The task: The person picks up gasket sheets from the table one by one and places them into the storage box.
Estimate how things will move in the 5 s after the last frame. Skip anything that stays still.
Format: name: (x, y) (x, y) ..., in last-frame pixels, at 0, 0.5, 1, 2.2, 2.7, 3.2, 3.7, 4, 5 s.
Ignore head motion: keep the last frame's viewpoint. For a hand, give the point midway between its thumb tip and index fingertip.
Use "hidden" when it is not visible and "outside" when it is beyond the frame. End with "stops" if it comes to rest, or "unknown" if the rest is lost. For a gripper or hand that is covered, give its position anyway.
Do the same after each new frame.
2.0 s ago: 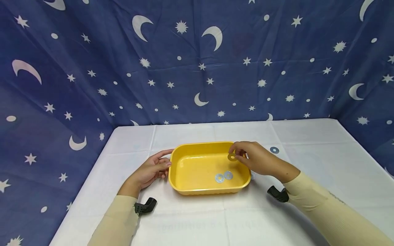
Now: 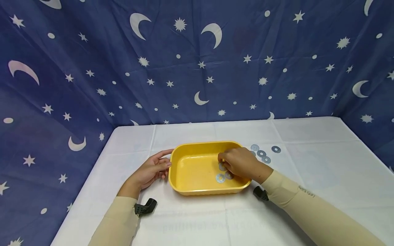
right hand: (223, 163) (223, 164) (223, 155) (254, 160) (254, 170) (253, 175) (251, 175) (252, 176) (254, 178)

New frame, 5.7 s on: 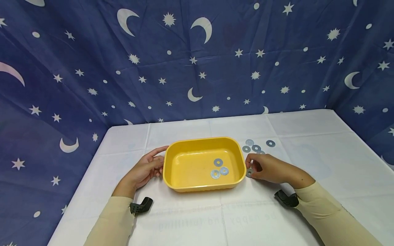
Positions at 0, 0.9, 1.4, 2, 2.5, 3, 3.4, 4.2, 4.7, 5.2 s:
silver metal ring gasket: (249, 173) (251, 172) (254, 169) (252, 153) (236, 150) (226, 154) (225, 159) (226, 163) stops
right hand: (249, 172) (251, 171) (255, 167) (252, 153) (235, 151) (225, 156) (223, 158) stops

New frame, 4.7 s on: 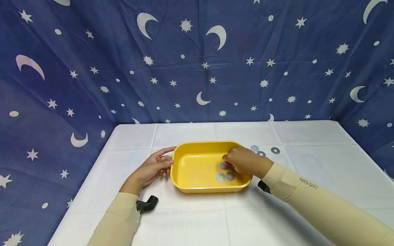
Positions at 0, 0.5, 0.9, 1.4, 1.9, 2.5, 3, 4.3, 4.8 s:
right hand: (230, 164) (229, 163) (245, 145) (263, 147) (263, 160) (264, 161) (264, 161) (264, 159) (261, 155)

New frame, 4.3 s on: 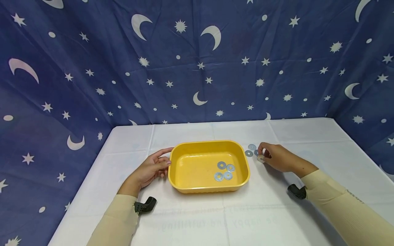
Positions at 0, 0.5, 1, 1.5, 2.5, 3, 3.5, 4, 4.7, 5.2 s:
silver metal ring gasket: (262, 159) (259, 155) (246, 153) (232, 155) (219, 161) (215, 163) (213, 167) stops
right hand: (261, 158) (258, 154) (245, 152) (232, 155) (218, 160) (214, 161) (212, 166) (212, 166) (213, 167) (212, 163)

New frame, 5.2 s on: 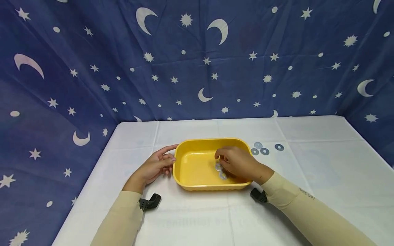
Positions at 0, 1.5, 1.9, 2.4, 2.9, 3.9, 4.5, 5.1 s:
right hand: (217, 161) (259, 147) (263, 148) (264, 150) (264, 153) (264, 156) stops

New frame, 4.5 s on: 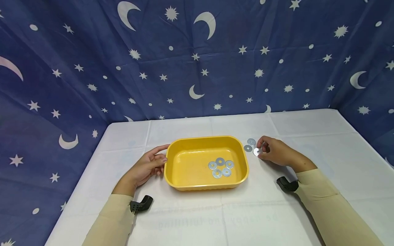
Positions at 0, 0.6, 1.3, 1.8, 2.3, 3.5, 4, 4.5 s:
silver metal ring gasket: (257, 152) (257, 151) (255, 151) (254, 151) (253, 151) (249, 151) (238, 152) (231, 154)
right hand: (257, 153) (257, 152) (254, 152) (253, 152) (252, 150) (248, 151) (238, 151) (231, 154)

